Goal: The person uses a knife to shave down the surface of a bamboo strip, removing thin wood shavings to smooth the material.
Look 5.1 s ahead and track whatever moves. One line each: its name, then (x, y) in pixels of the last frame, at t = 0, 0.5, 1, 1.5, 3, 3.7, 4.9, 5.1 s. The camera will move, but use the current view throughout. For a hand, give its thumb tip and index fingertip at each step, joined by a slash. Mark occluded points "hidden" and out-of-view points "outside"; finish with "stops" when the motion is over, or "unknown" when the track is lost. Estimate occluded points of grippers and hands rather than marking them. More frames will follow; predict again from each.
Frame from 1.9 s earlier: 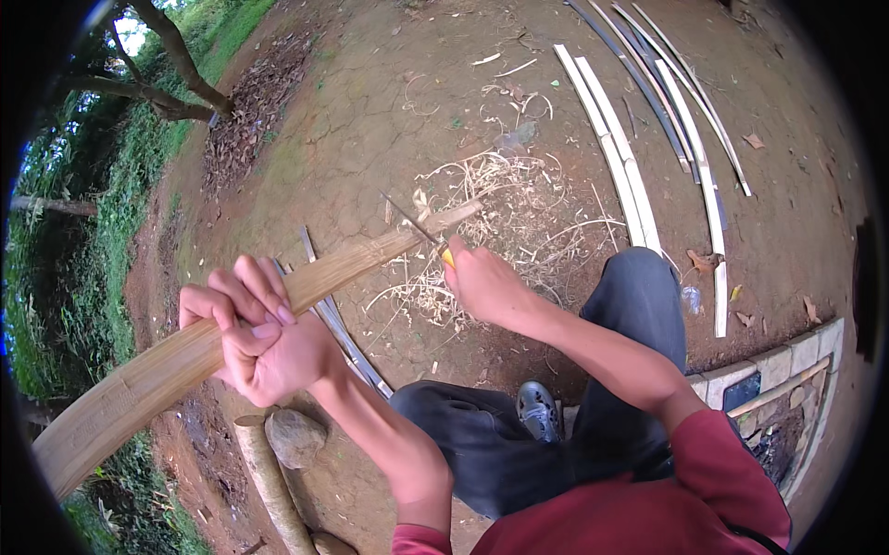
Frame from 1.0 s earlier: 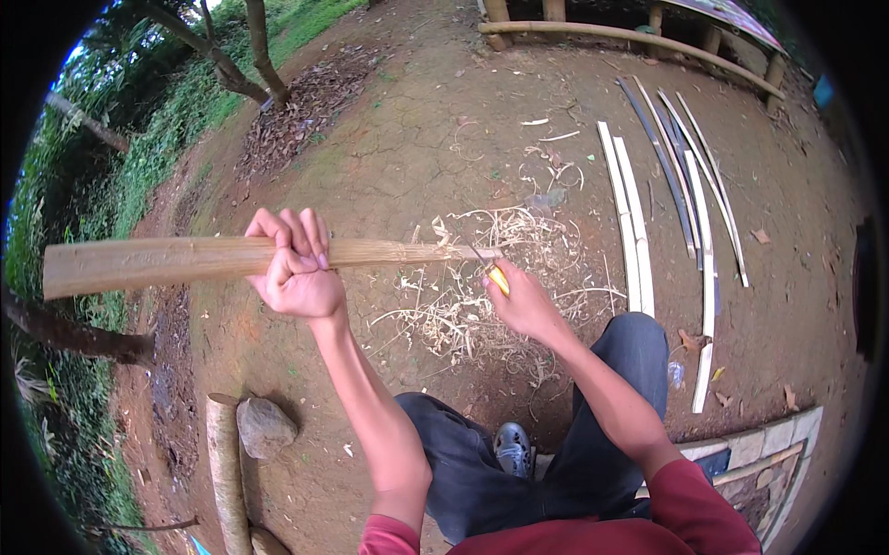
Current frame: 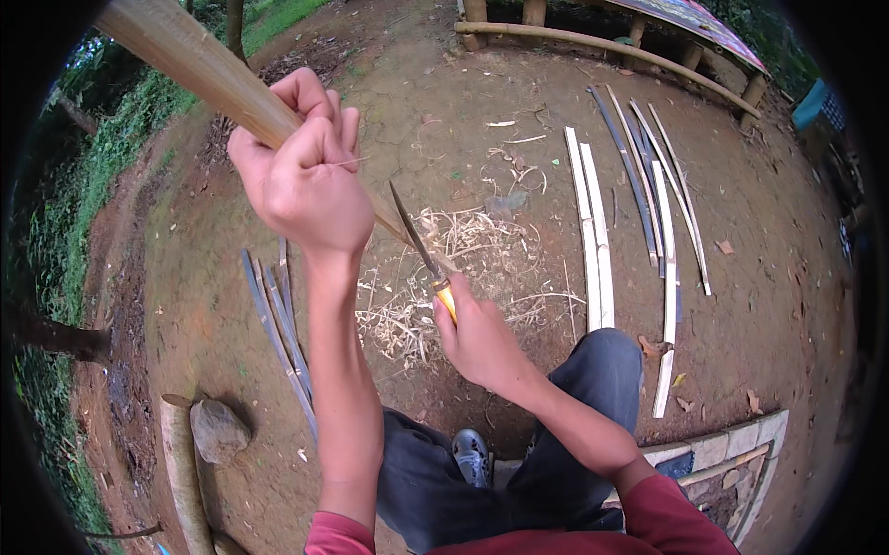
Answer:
wide tapered bamboo strip: (264, 118) (271, 126) (316, 112) (323, 178) (361, 237) (332, 248) (343, 253) (339, 259)
knife with yellow handle: (431, 265) (442, 258) (450, 239) (455, 270) (417, 268) (438, 279) (441, 279) (420, 276)
left hand: (336, 137)/(319, 157) (323, 131)/(322, 137) (375, 134)/(353, 153) (380, 200)/(342, 185) (311, 232)/(284, 217) (284, 237)/(259, 232) (297, 247)/(269, 241) (291, 255)/(263, 249)
right hand: (440, 305)/(452, 298) (451, 289)/(461, 281) (453, 285)/(466, 268) (462, 300)/(469, 294) (435, 301)/(445, 288) (444, 307)/(453, 299) (440, 307)/(452, 303) (428, 309)/(439, 304)

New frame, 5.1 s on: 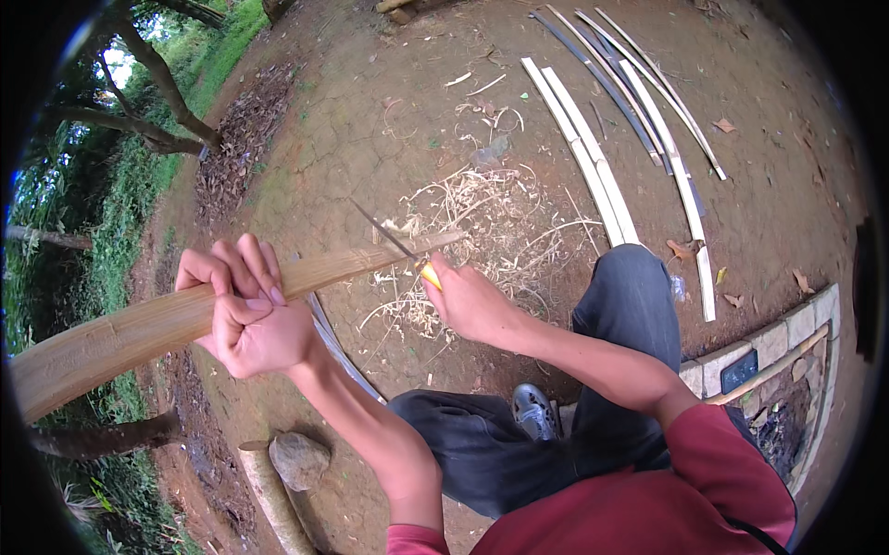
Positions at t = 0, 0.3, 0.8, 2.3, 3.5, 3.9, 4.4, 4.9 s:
wide tapered bamboo strip: (292, 279) (288, 278) (299, 278) (299, 281) (260, 301) (278, 300) (304, 312) (297, 315)
knife with yellow handle: (413, 257) (431, 253) (396, 278) (406, 258) (445, 231) (414, 272) (417, 283) (431, 272)
left hand: (250, 292)/(229, 296) (247, 292)/(227, 294) (250, 301)/(226, 301) (243, 303)/(220, 303) (205, 304)/(195, 312) (223, 311)/(207, 317) (249, 337)/(225, 337) (242, 344)/(221, 350)
right hand: (430, 285)/(440, 277) (446, 273)/(456, 269) (431, 311)/(432, 283) (433, 284)/(433, 269) (467, 257)/(468, 241) (428, 302)/(434, 285) (441, 308)/(445, 290) (451, 296)/(450, 275)

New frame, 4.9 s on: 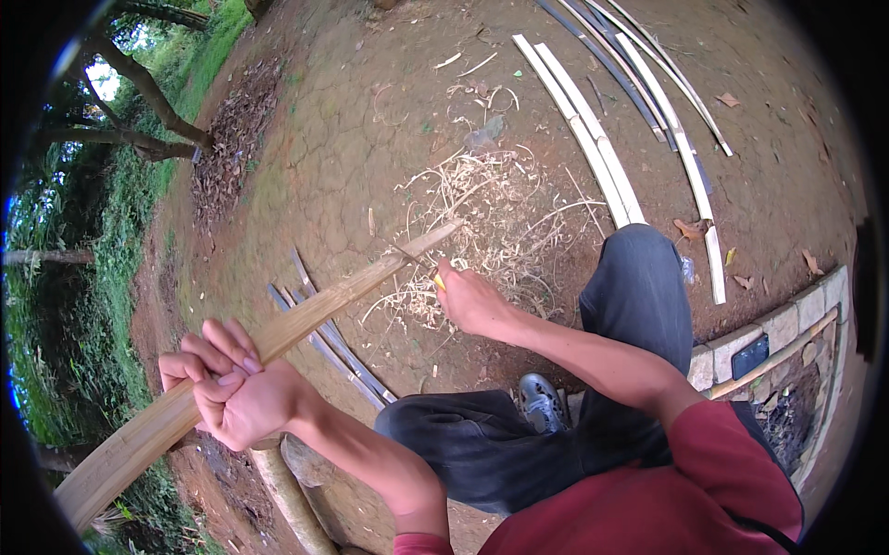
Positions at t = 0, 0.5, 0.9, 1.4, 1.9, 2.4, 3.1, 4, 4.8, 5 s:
wide tapered bamboo strip: (275, 337) (270, 341) (271, 345) (262, 365) (259, 351) (261, 351) (247, 350) (262, 343) (263, 338) (256, 344)
knife with yellow handle: (424, 268) (411, 271) (415, 271) (413, 287) (426, 278) (421, 280) (430, 273) (415, 279) (451, 261) (436, 263)
left hand: (222, 373)/(203, 380) (222, 375)/(202, 380) (223, 378)/(204, 385) (205, 390)/(190, 400) (198, 371)/(184, 383) stops
right hand: (446, 292)/(445, 269) (436, 296)/(439, 274) (441, 291)/(440, 276) (433, 307)/(438, 293) (446, 298)/(450, 289) (443, 302)/(449, 291) (451, 289)/(459, 281) (429, 304)/(434, 294) (460, 285)/(463, 279) (446, 292)/(449, 294)

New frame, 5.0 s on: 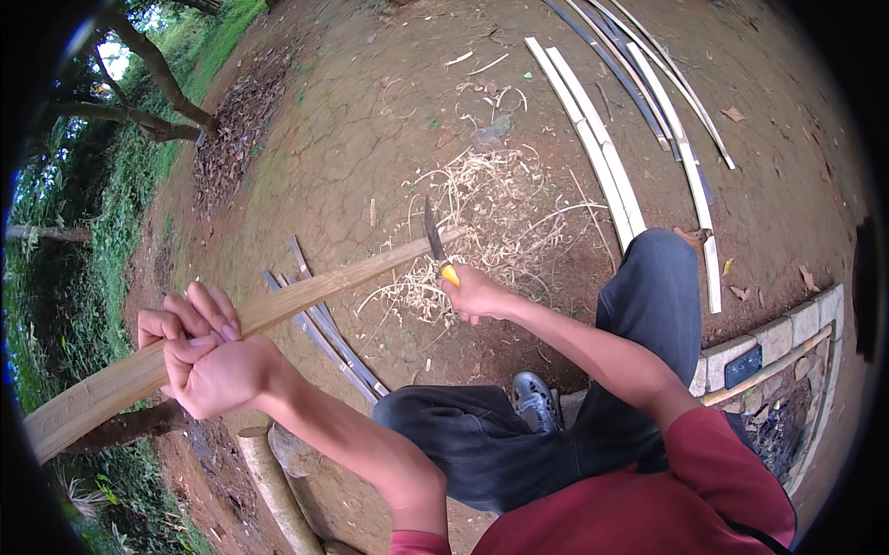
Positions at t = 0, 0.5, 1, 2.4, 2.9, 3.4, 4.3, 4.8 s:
wide tapered bamboo strip: (257, 314) (252, 309) (260, 331) (197, 274) (224, 357) (307, 322) (300, 326) (311, 330)
knife with yellow handle: (439, 254) (452, 255) (454, 261) (457, 270) (449, 285) (406, 318) (424, 311) (456, 307)
left hand: (197, 335)/(181, 345) (188, 331)/(176, 338) (195, 365)/(185, 372) (143, 249)/(151, 236) (241, 317)/(244, 300) (243, 314)/(258, 338) (256, 339)/(261, 354) (250, 345)/(257, 365)
right hand: (447, 283)/(450, 285) (471, 279)/(470, 276) (465, 280)/(466, 273) (478, 291)/(481, 275) (471, 306)/(471, 287) (432, 338)/(435, 322) (437, 336)/(448, 324) (462, 325)/(470, 318)

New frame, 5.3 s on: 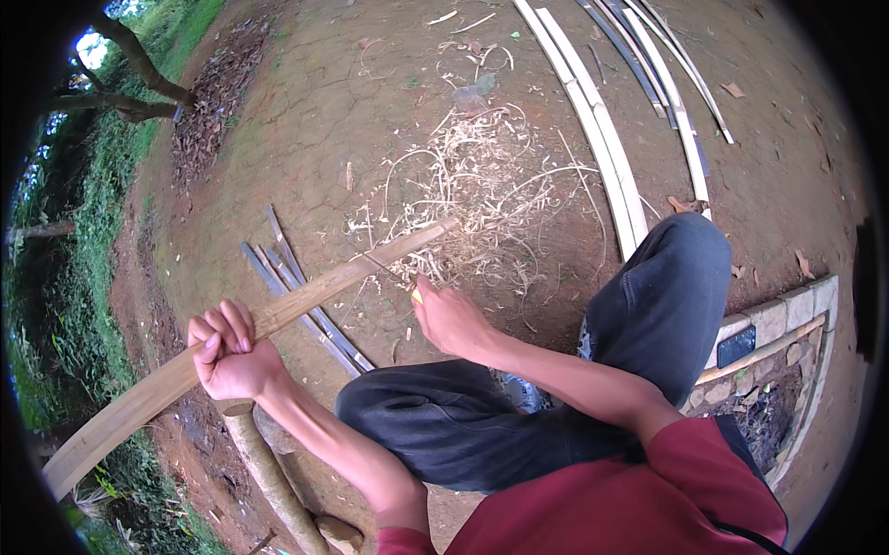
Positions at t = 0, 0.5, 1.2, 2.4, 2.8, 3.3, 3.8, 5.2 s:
wide tapered bamboo strip: (269, 318) (275, 315) (262, 326) (301, 340) (296, 326) (304, 321) (300, 317) (284, 321)
knife with yellow handle: (401, 282) (469, 263) (450, 240) (375, 308) (369, 308) (372, 302) (367, 301) (356, 285)
left hand: (211, 334)/(219, 353) (216, 332)/(222, 353) (214, 344)/(222, 362) (267, 379)/(256, 387) (265, 368)/(254, 377) (275, 357)/(260, 366) (269, 356)/(256, 365) (214, 366)/(240, 380)
right hand: (424, 304)/(427, 285) (467, 274)/(479, 267) (451, 256)/(454, 248) (406, 324)/(415, 309) (391, 337)/(401, 318) (397, 319)/(408, 308) (392, 323)/(403, 306) (383, 313)/(392, 289)

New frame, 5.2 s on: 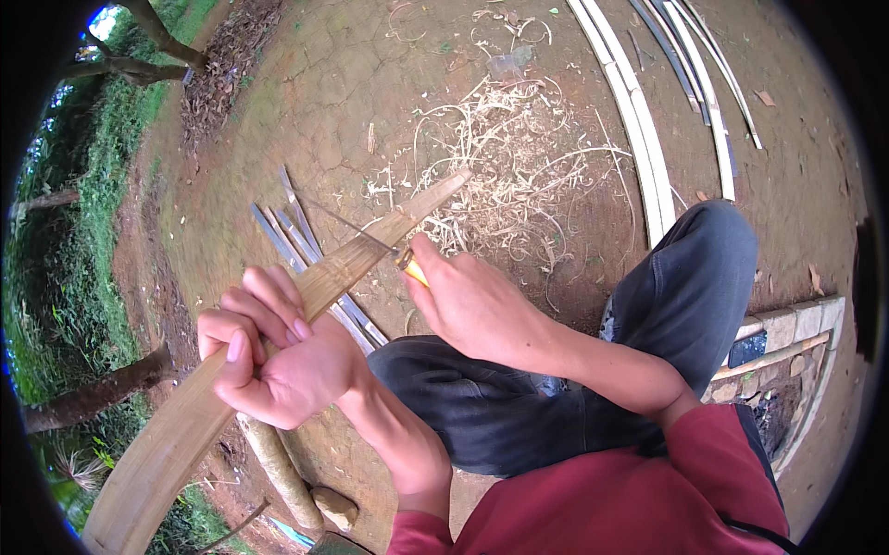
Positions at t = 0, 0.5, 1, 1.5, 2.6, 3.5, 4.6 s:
wide tapered bamboo strip: (317, 287) (344, 286) (347, 300) (334, 309) (336, 299) (304, 312) (346, 294)
knife with yellow handle: (390, 250) (434, 226) (439, 243) (426, 246) (435, 242) (400, 271) (399, 266)
left hand: (226, 343)/(257, 359) (255, 353)/(281, 367) (258, 360)/(284, 372) (258, 378)/(287, 386) (264, 367)/(296, 378) (225, 356)/(253, 376) (268, 374)/(278, 388)
right hand: (420, 282)/(429, 256) (440, 259)/(456, 249) (453, 272)/(464, 261) (435, 276)/(450, 263) (451, 267)/(460, 256) (424, 292)/(433, 272) (437, 284)/(446, 270)

